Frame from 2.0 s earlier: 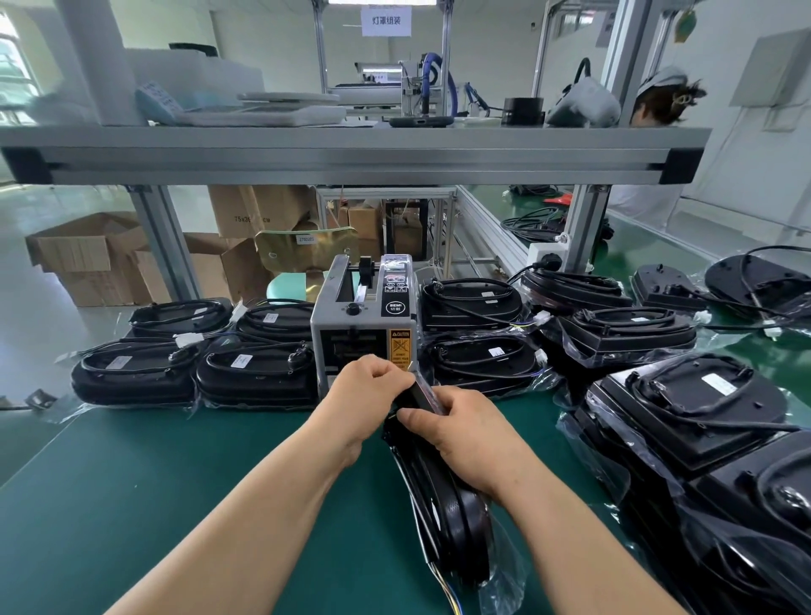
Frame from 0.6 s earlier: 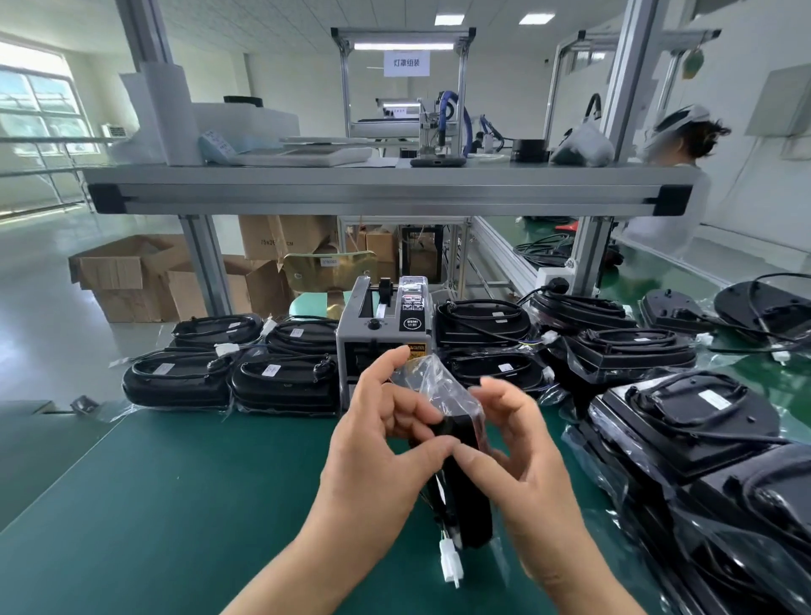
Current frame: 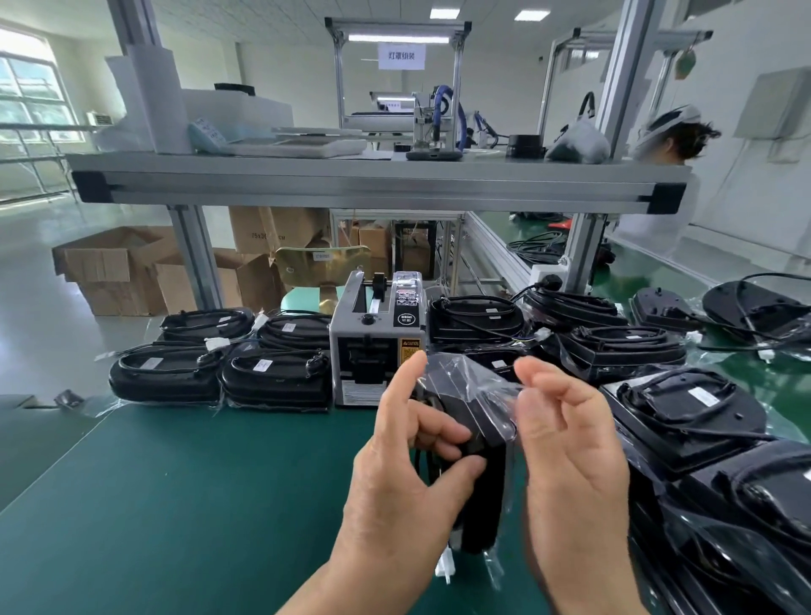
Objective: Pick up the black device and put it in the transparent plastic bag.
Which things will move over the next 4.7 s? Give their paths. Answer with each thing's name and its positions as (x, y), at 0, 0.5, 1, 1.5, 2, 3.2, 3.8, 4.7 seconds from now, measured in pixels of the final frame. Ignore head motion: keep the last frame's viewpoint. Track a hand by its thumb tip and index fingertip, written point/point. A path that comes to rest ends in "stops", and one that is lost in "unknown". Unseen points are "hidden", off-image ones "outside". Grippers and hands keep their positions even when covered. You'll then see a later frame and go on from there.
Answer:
black lamp with cable in clear plastic: (471, 463) (478, 462) (464, 456) (487, 442) (473, 445) (467, 469) (463, 469) (457, 467)
left hand: (486, 468)/(433, 353) (414, 396)/(442, 360) (445, 313)/(452, 320) (341, 350)/(347, 357) (370, 353)/(372, 364) (475, 425)/(461, 436) (469, 425)/(447, 437) (473, 425)/(428, 436)
right hand: (518, 408)/(522, 377) (492, 428)/(481, 363) (475, 457)/(449, 385) (566, 381)/(496, 369) (530, 401)/(475, 376) (504, 432)/(473, 400) (500, 432)/(469, 397) (495, 440)/(461, 397)

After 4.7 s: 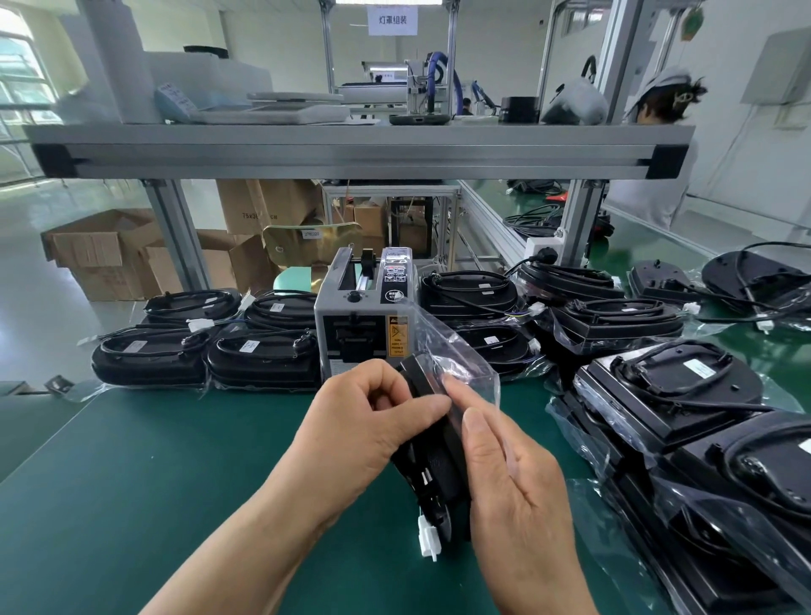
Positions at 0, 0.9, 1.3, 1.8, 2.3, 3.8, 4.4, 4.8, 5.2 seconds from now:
black lamp with cable in clear plastic: (438, 446) (426, 415) (414, 456) (424, 454) (421, 454) (433, 462) stops
left hand: (455, 402)/(410, 415) (426, 399)/(409, 361) (423, 471)/(410, 411) (441, 510)/(426, 459) (344, 353)/(354, 358) (453, 447)/(442, 461) (457, 457)/(439, 470) (455, 445)/(431, 444) (446, 465)/(437, 446)
right hand: (477, 418)/(443, 374) (457, 414)/(442, 358) (426, 548)/(463, 418) (503, 455)/(468, 430) (451, 486)/(449, 440) (463, 482)/(465, 427) (456, 487)/(448, 440) stops

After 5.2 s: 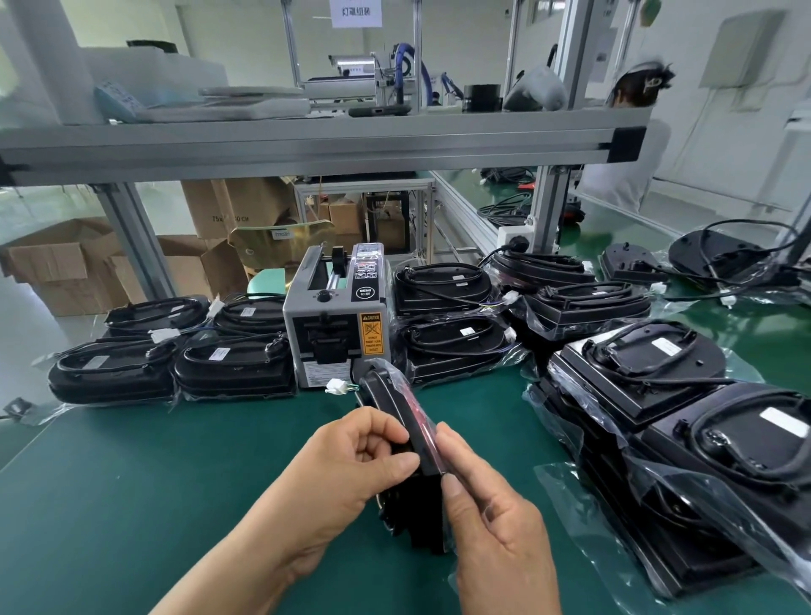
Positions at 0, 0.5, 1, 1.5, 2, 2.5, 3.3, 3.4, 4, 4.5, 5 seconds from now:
left hand: (420, 462)/(411, 443) (416, 476)/(415, 443) (416, 497)/(411, 448) (415, 492)/(407, 466) (339, 353)/(339, 358) (328, 334)/(330, 338) (390, 367)/(385, 376) (388, 368)/(385, 376) (388, 376)/(380, 384) (381, 373)/(361, 369) (384, 374)/(367, 377)
right hand: (436, 482)/(418, 438) (434, 497)/(427, 434) (435, 407)/(448, 366) (365, 396)/(396, 365) (383, 380)/(404, 379) (408, 360)/(421, 375) (399, 359)/(411, 382) (400, 359)/(410, 382) (395, 363)/(405, 383) stops

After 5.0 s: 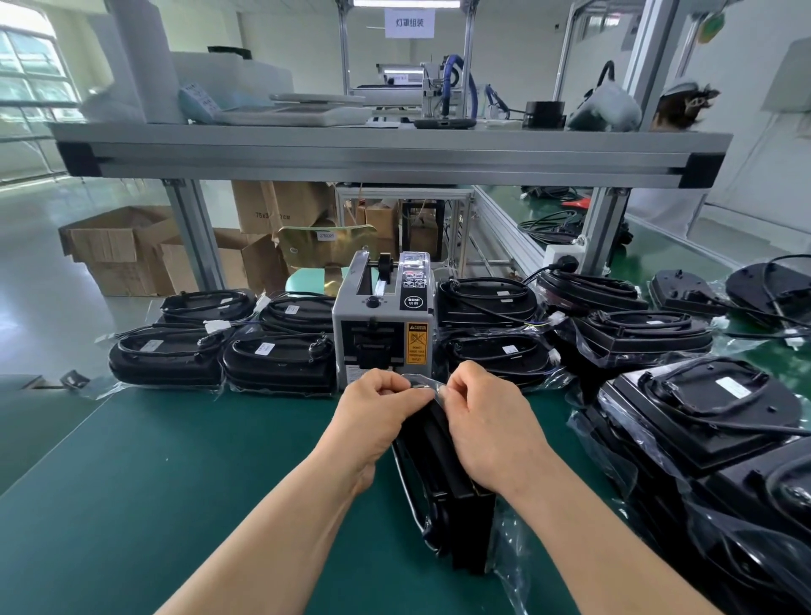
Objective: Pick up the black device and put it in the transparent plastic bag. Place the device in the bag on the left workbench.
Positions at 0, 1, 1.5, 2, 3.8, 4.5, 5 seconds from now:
black lamp with cable in clear plastic: (444, 479) (456, 489) (318, 533) (170, 432) (124, 414) stops
left hand: (431, 387)/(414, 388) (382, 413)/(347, 389) (312, 489)/(318, 442) (116, 401)/(126, 423) (325, 412)/(308, 378) (507, 335)/(501, 266) (493, 341)/(492, 280)
right hand: (442, 378)/(451, 402) (445, 414)/(430, 406) (366, 445)/(346, 403) (222, 459)/(258, 423) (402, 465)/(400, 431) (528, 333)/(539, 310) (518, 339)/(526, 318)

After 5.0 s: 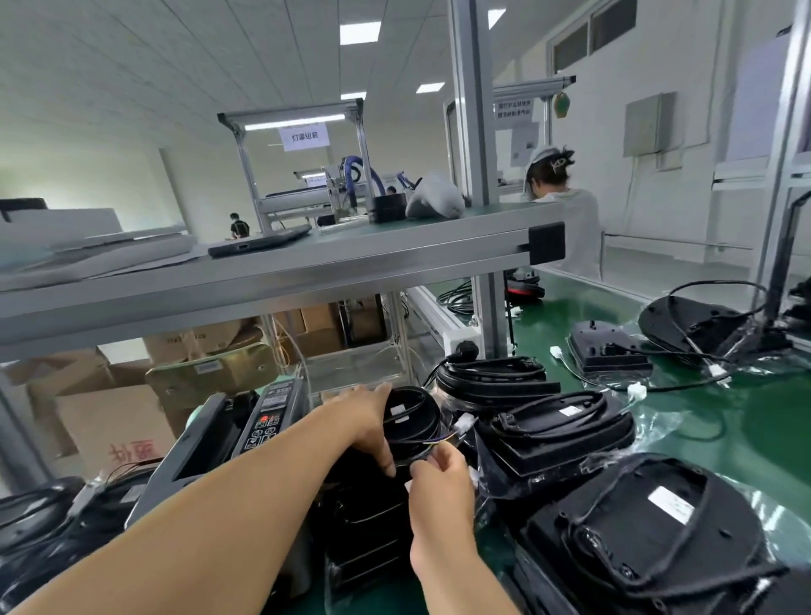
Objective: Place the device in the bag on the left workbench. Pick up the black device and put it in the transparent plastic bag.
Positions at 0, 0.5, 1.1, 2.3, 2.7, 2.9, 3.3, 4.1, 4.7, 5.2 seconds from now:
black lamp with cable in clear plastic: (390, 427) (385, 488) outside outside outside outside outside outside outside outside
left hand: (394, 476)/(386, 388) (428, 531)/(409, 455) outside outside (148, 597)/(159, 608) (202, 551)/(201, 565) (191, 544)/(172, 560) outside outside outside
right hand: (414, 475)/(421, 439) (406, 474)/(419, 469) outside outside outside outside outside outside outside outside

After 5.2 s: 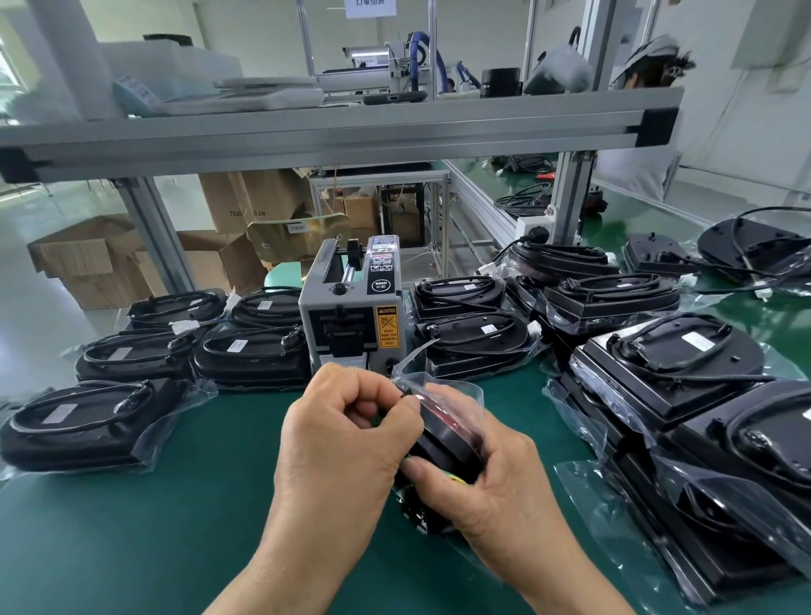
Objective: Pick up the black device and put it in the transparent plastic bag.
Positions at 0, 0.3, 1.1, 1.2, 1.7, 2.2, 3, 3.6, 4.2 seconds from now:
black lamp with cable in clear plastic: (433, 457) (427, 456) (406, 417) (396, 402) (411, 450) (418, 446) (427, 440) stops
left hand: (419, 398)/(406, 394) (404, 410)/(386, 372) (414, 373)/(379, 347) (412, 377)/(375, 350) (450, 536)/(422, 509) (351, 371)/(357, 380) (349, 327)/(343, 331) (397, 395)/(388, 410) (344, 324)/(342, 326)
right hand: (400, 476)/(403, 399) (393, 479)/(398, 400) (383, 449)/(395, 366) (366, 459)/(392, 360) (419, 493)/(431, 427) (443, 479)/(447, 413) (456, 468)/(460, 403) stops

